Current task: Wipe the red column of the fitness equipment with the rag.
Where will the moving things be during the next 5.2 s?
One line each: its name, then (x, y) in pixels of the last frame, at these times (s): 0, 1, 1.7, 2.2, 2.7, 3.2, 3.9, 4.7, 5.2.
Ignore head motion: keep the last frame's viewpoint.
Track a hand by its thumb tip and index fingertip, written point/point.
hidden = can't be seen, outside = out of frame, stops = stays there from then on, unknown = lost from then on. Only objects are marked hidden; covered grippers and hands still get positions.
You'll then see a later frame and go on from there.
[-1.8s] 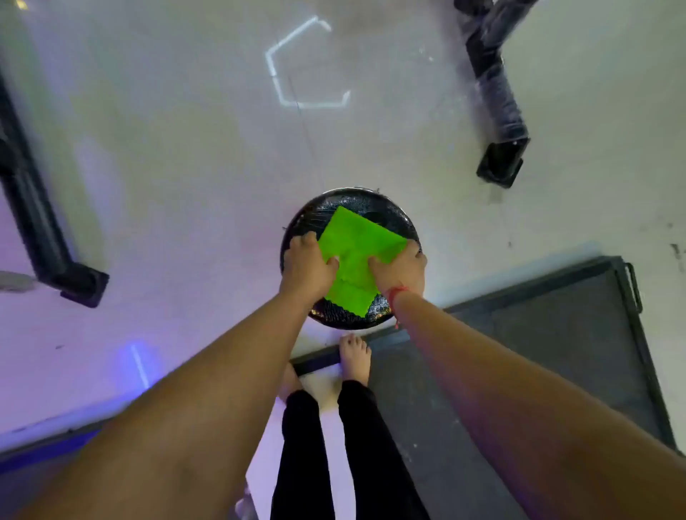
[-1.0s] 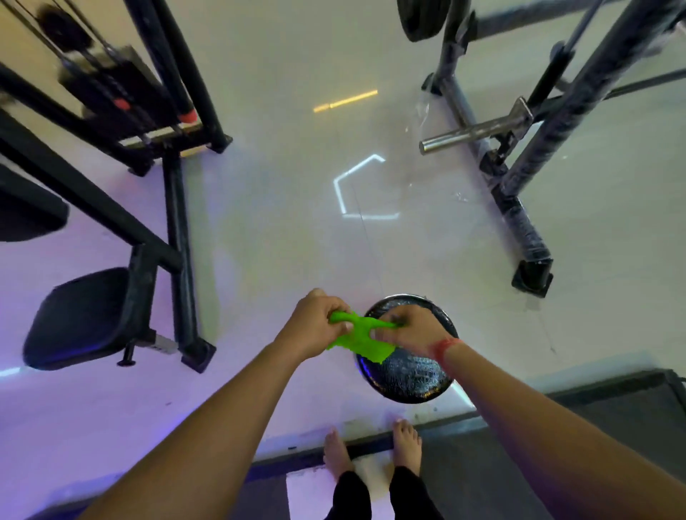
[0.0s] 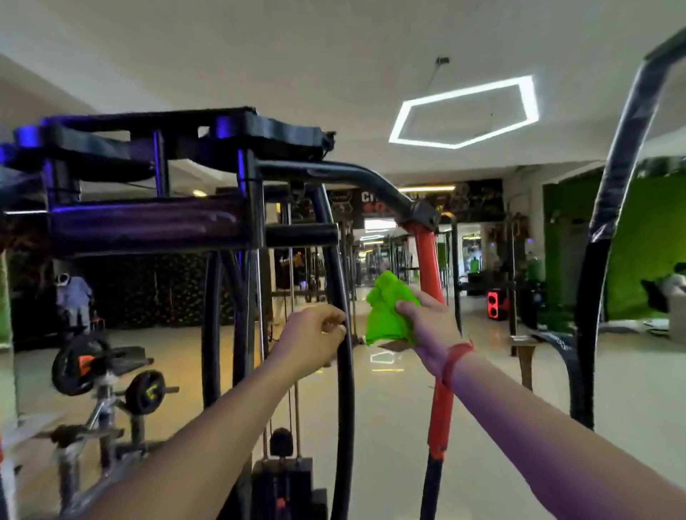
green cleaning rag: (390, 311) (403, 217) (422, 219) (417, 211) (430, 223) (430, 255) (430, 273) (440, 299) (434, 296)
left hand: (342, 328)/(348, 316) (379, 200)/(392, 205) (388, 210)/(404, 215) (387, 215)/(404, 216) (388, 217)/(405, 217) (397, 244)/(414, 247) (396, 264)/(417, 273) (402, 284)/(421, 289) (403, 294)/(423, 303)
right hand: (394, 311)/(391, 291) (398, 217)/(397, 185) (425, 223)/(419, 204) (419, 218)/(416, 201) (444, 238)/(424, 221) (437, 260)/(424, 250) (432, 282)/(418, 260) (437, 290)/(444, 273) (436, 299)/(431, 279)

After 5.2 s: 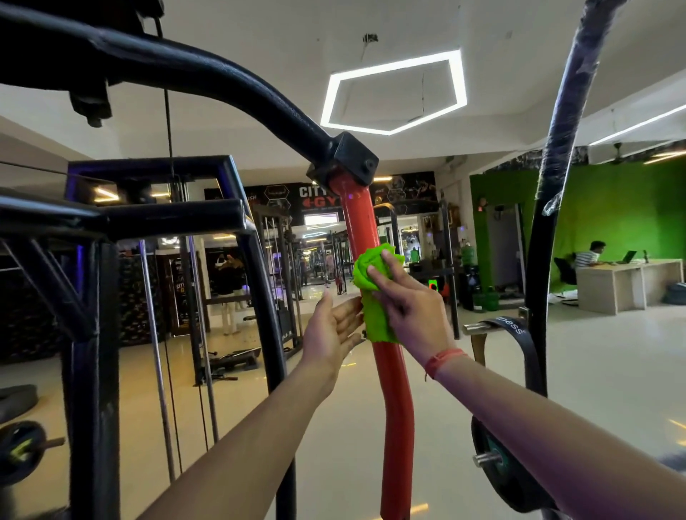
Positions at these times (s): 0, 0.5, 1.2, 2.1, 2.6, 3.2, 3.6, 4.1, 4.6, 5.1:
green cleaning rag: (378, 292) (393, 349) (393, 355) (409, 438) (408, 463) outside outside outside outside outside
left hand: (329, 293)/(363, 303) (333, 315)/(371, 325) (338, 340)/(372, 346) (352, 399)/(384, 415) (350, 454)/(382, 472) (351, 510)/outside outside outside outside outside
right hand: (382, 296)/(371, 264) (389, 353)/(389, 321) (385, 354)/(393, 323) (408, 441)/(401, 414) (406, 459)/(401, 437) outside outside outside outside outside

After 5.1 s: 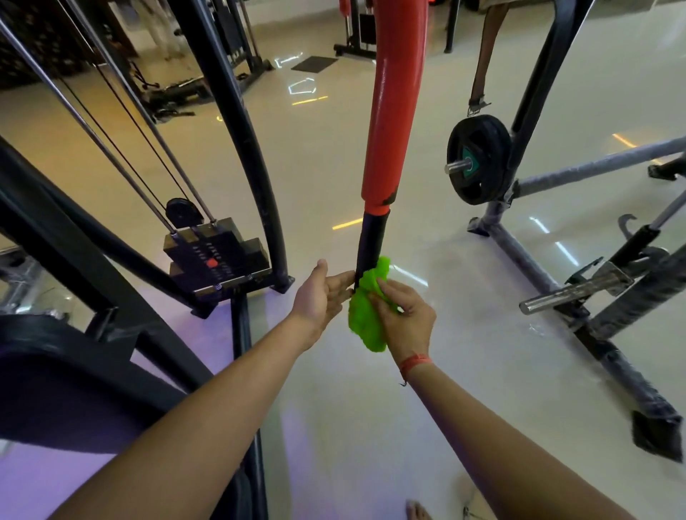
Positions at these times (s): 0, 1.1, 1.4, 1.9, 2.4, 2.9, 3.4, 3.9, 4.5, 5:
green cleaning rag: (371, 305) (371, 313) (365, 301) (370, 292) (409, 277) (380, 305) (378, 316) (379, 330) (382, 303) (388, 336)
left hand: (323, 263)/(357, 276) (326, 277)/(358, 287) (319, 288)/(354, 300) (335, 288)/(368, 296) (348, 283)/(378, 293) (340, 289)/(372, 299) (359, 309)/(366, 299) (360, 306)/(371, 299) (354, 298)/(366, 303) (353, 297)/(356, 306)
right hand: (375, 300)/(379, 282) (376, 309)/(377, 296) (368, 292)/(364, 280) (372, 301)/(367, 288) (420, 270)/(421, 257) (378, 300)/(393, 276) (379, 312)/(389, 295) (377, 320)/(387, 308) (385, 296)/(394, 279) (387, 325)/(384, 306)

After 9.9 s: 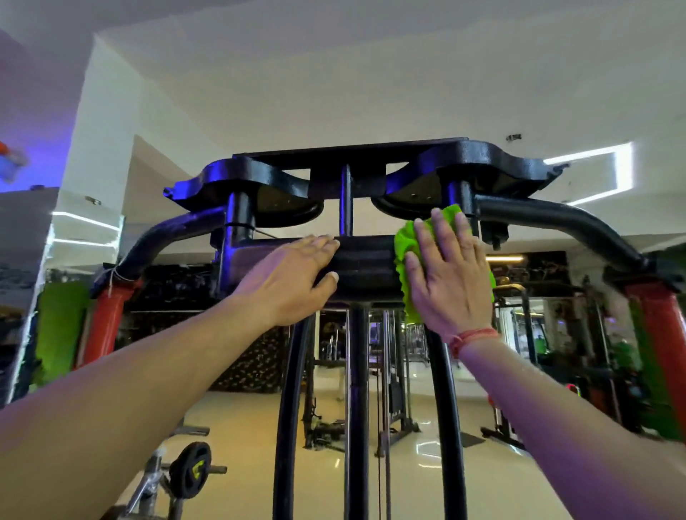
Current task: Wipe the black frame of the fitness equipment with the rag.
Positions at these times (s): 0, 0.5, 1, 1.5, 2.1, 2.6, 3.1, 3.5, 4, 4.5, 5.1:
green cleaning rag: (437, 263) (382, 269) (375, 267) (330, 266) (306, 270) (274, 275) (265, 292) (236, 287) (230, 263) (209, 232) (179, 244)
left hand: (337, 269)/(335, 230) (310, 276)/(313, 239) (291, 278)/(293, 241) (257, 283)/(253, 243) (215, 291)/(220, 256) (210, 292)/(216, 264) (202, 294)/(214, 266) (197, 298)/(213, 266) (186, 263)/(194, 222) (159, 245)/(162, 211) (125, 253)/(137, 227)
right hand: (413, 254)/(425, 220) (350, 276)/(350, 238) (345, 272)/(350, 234) (308, 268)/(299, 237) (283, 281)/(268, 254) (252, 288)/(233, 262) (243, 303)/(232, 271) (219, 285)/(225, 252) (214, 248)/(222, 217) (203, 245)/(184, 214) (166, 240)/(167, 218)

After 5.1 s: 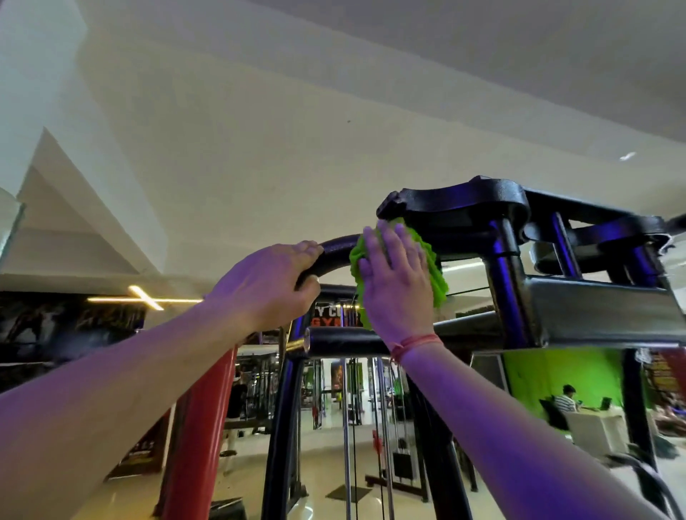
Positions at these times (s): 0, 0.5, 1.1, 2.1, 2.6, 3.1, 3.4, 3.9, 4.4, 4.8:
green cleaning rag: (397, 268) (340, 275) (279, 312) (245, 385) (212, 473) outside outside outside outside outside
left hand: (315, 272)/(321, 235) (258, 301)/(269, 276) (197, 362)/(183, 303) (148, 477)/(176, 441) outside outside outside outside outside outside
right hand: (367, 260)/(370, 230) (317, 260)/(317, 233) (238, 281)/(236, 271) (192, 396)/(173, 371) outside/(139, 512) outside outside outside outside outside

